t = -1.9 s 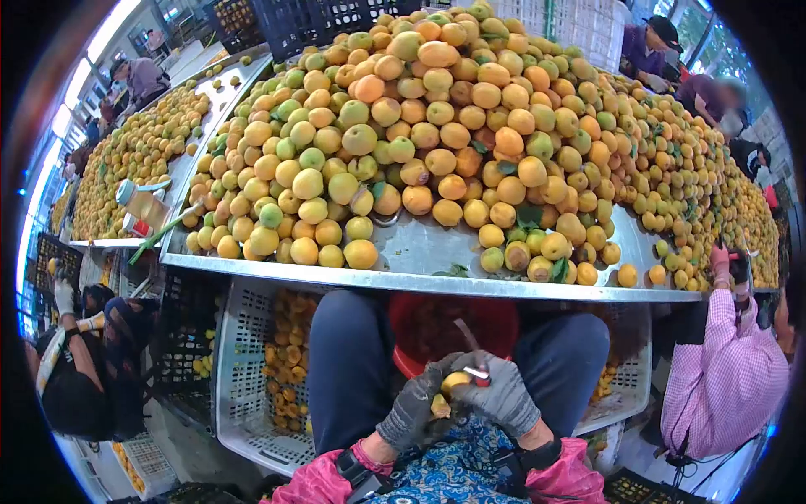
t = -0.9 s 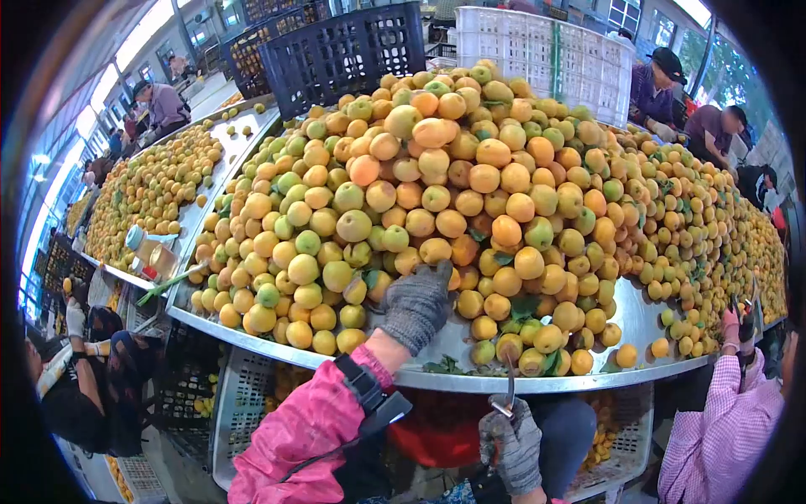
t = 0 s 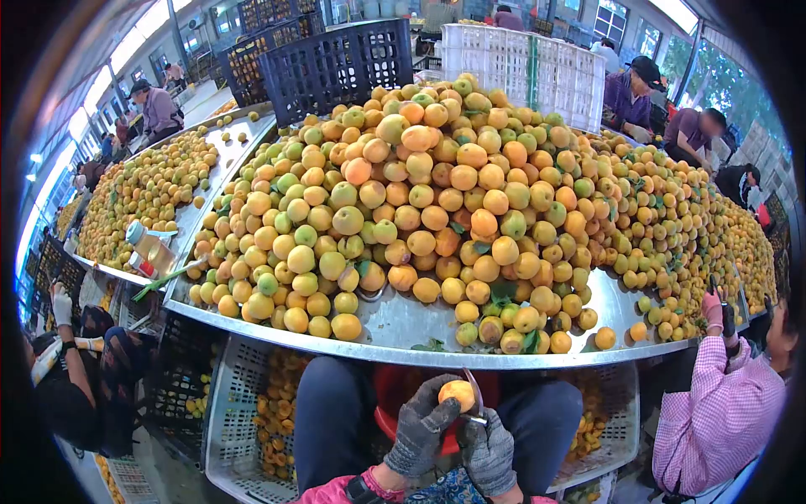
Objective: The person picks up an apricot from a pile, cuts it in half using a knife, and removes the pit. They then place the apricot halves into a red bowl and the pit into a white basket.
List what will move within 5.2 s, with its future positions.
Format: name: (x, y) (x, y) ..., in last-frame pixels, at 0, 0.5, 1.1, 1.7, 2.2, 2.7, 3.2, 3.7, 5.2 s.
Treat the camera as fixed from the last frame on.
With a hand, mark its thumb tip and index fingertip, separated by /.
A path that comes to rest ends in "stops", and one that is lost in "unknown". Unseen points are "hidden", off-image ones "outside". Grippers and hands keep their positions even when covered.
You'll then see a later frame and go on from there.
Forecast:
curved knife with red handle: (479, 413) (480, 416) (458, 445) (442, 425) (439, 435) (460, 434) (453, 437) (467, 423) (426, 387)
orange apricot: (456, 396) (469, 412) (453, 421) (439, 428) (433, 435) (434, 435) (432, 432) (433, 428) (412, 468)
left hand: (457, 400)/(457, 380) (473, 423)/(466, 398) (428, 449)/(446, 430) (454, 436)/(442, 416) (440, 442)/(437, 424) (433, 432)/(442, 424) (438, 450)/(427, 426) (412, 424)/(430, 424) (408, 439)/(430, 446)
right hand: (470, 420)/(469, 412) (465, 435)/(467, 424) (449, 461)/(451, 437) (444, 451)/(456, 408) (441, 451)/(445, 417) (443, 446)/(455, 413) (427, 441)/(432, 419) (455, 414)/(433, 417) (405, 387)/(399, 399)

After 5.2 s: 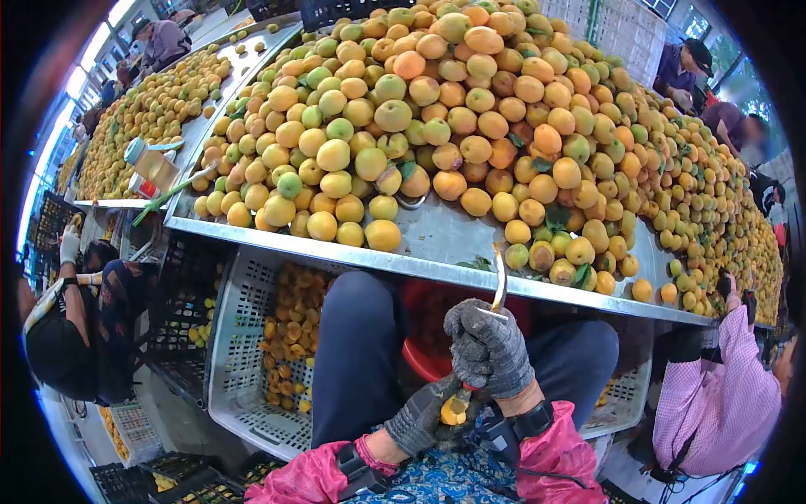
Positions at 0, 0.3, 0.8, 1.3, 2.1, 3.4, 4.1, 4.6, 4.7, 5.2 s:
curved knife with red handle: (492, 312) (509, 310) (541, 296) (571, 281) (563, 285) (499, 371) (539, 343) (617, 327) (624, 340) (623, 362)
orange apricot: (453, 409) (466, 404) (457, 389) (444, 367) hidden hidden hidden hidden hidden hidden
yellow-orange apricot: (476, 202) (476, 202) (476, 202) (476, 202) (484, 203) hidden (272, 283) hidden hidden hidden
left hand: (450, 374)/(473, 383) (479, 407)/(477, 377) (497, 361)/(490, 360) (441, 334)/(464, 348) (481, 214)/(486, 188) (490, 376)/(504, 359) (290, 291)/(276, 266) (484, 347)/(486, 331) (489, 341)/(488, 329) (481, 350)/(477, 341)
right hand: (468, 310)/(456, 326) (485, 307)/(470, 319) (524, 282)/(509, 293) (555, 268)/(540, 266) (560, 286)/(545, 286) (493, 393)/(498, 374) (527, 345)/(529, 340) (626, 329)/(597, 324) (630, 342)/(607, 337) (614, 369)/(596, 369)

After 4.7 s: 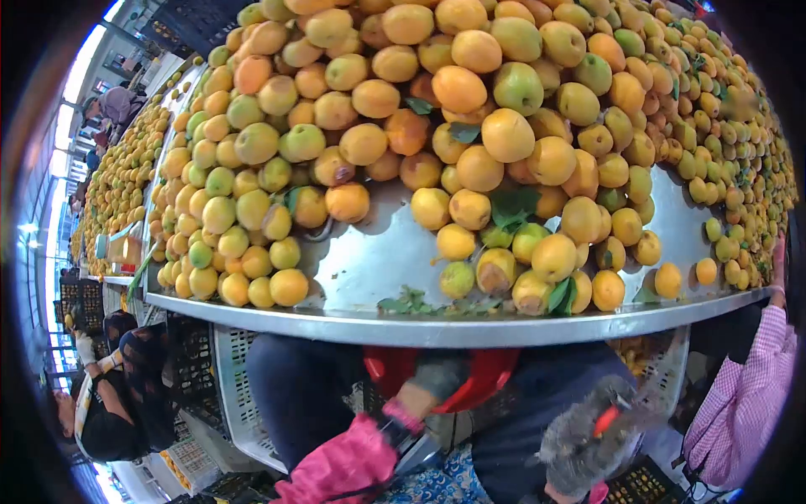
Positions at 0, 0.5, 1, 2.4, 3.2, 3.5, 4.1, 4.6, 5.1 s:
curved knife with red handle: (617, 408) (622, 418) (625, 425) (462, 448) (452, 451) (462, 458) (464, 461) (448, 427) (440, 424)
yellow-orange apricot: hidden hidden hidden (435, 454) (431, 439) (442, 444) (442, 451) (430, 432) (424, 418)
left hand: (466, 363)/(465, 347) (477, 354)/(472, 344) (479, 361)/(475, 348) (431, 459)/(431, 428) (417, 417)/(438, 420) (429, 447)/(432, 422) (434, 454)/(427, 436) (419, 439)/(418, 424) (416, 428)/(413, 415)
right hand: (621, 421)/(595, 395) (619, 407)/(601, 398) (616, 414)/(593, 400) (427, 451)/(440, 429) (420, 452)/(433, 431) (426, 462)/(442, 438) (437, 459)/(442, 443) (434, 421)/(419, 417) (426, 414)/(416, 408)

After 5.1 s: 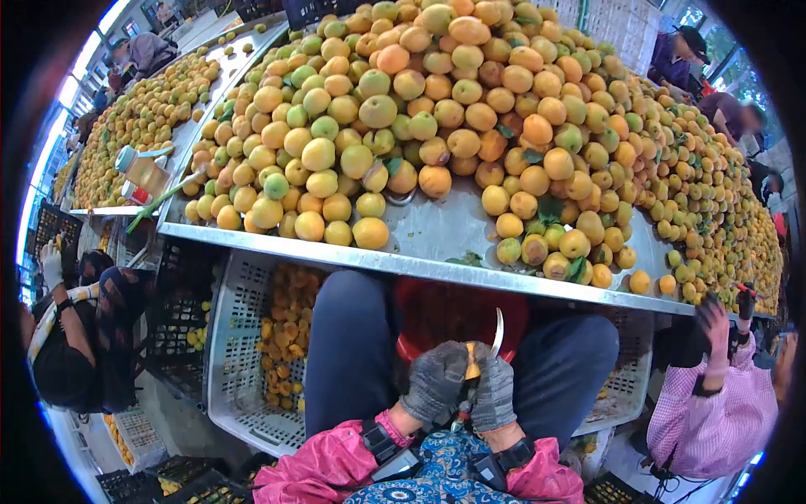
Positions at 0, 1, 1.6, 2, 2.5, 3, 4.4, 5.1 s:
curved knife with red handle: (490, 362) (575, 340) (545, 334) (517, 338) (542, 315) (500, 357) (527, 339) (551, 336)
yellow-orange apricot: (471, 362) (483, 384) (478, 399) (474, 401) (473, 394) (467, 333) hidden hidden
yellow apricot: (495, 199) (495, 199) (495, 199) (495, 199) (495, 199) (495, 199) (493, 198) (509, 255)
left hand: (466, 369)/(466, 356) (476, 374)/(484, 373) (486, 390)/(491, 369) (484, 395)/(489, 376) (490, 358)/(491, 339) (446, 301)/(476, 313) (502, 202)/(477, 197) (524, 260)/(513, 244)
right hand: (481, 351)/(467, 350) (561, 323)/(541, 325) (528, 323)/(512, 328) (489, 330)/(482, 329) (521, 303)/(513, 315) (477, 357)/(481, 335) (520, 345)/(510, 336) (540, 340)/(532, 331)

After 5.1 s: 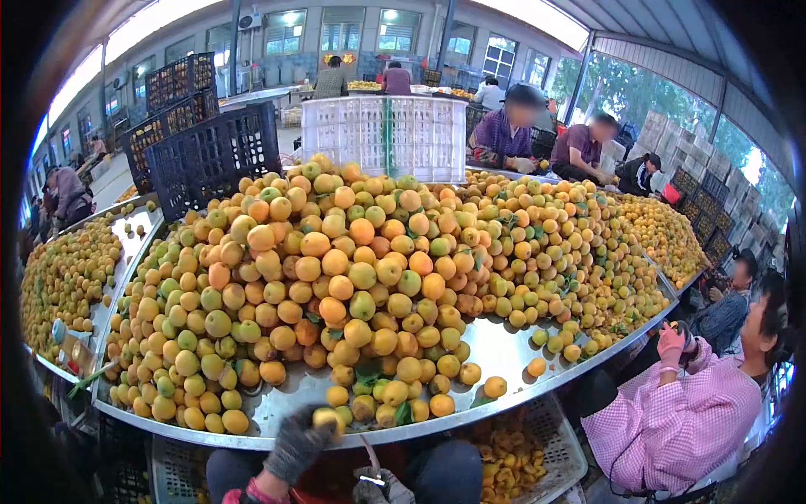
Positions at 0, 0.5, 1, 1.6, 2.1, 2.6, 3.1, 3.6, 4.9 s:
curved knife with red handle: (377, 476) (364, 494) outside outside outside outside outside outside (335, 497)
yellow apricot: (327, 422) (318, 490) (330, 500) outside outside (352, 494) (336, 501) (317, 495) (316, 487)
left hand: (334, 425)/(328, 413) (318, 493)/(329, 474) outside/(334, 486) outside/(344, 500) outside outside/(311, 473) outside/(321, 488) outside/(313, 482) (317, 494)/(314, 487)
right hand: (363, 482)/(359, 475) (352, 503)/(354, 494) outside outside outside outside/(360, 492) outside/(345, 482) outside/(357, 496) (312, 496)/(318, 482)

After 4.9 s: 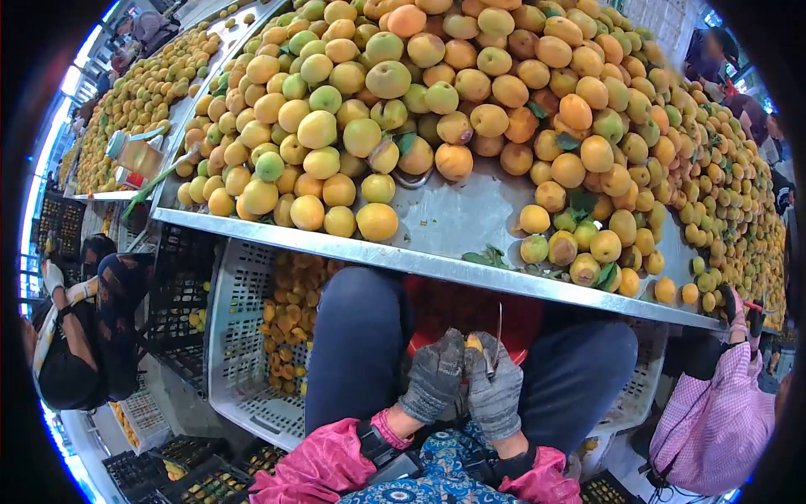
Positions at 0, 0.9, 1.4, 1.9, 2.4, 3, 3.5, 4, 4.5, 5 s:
curved knife with red handle: (494, 365) (522, 376) (510, 392) (529, 356) (528, 330) (619, 306) (571, 317) (587, 297) (604, 295) (559, 358)
yellow apricot: (472, 344) (437, 382) (417, 397) (431, 415) (463, 408) (498, 350) hidden hidden hidden hidden
oval orange apricot: (489, 120) (489, 120) (489, 120) (489, 120) (489, 120) (489, 120) (489, 120) (492, 126) (533, 199) (528, 316)
left hand: (463, 352)/(461, 341) (418, 344)/(458, 378) (399, 364)/(438, 382) (420, 371)/(450, 399) (474, 399)/(486, 376) (499, 329)/(512, 332) (272, 347)/(289, 331) (500, 152)/(503, 106) (566, 205)/(545, 171) (537, 338)/(560, 319)
right hand: (464, 358)/(477, 337) (543, 349)/(486, 350) (531, 353)/(472, 354) (495, 338)/(466, 317) (492, 319)/(476, 329) (615, 280)/(592, 287) (534, 309)/(531, 304) (574, 302)/(563, 282) (600, 301)/(578, 290) (550, 369)/(539, 356)

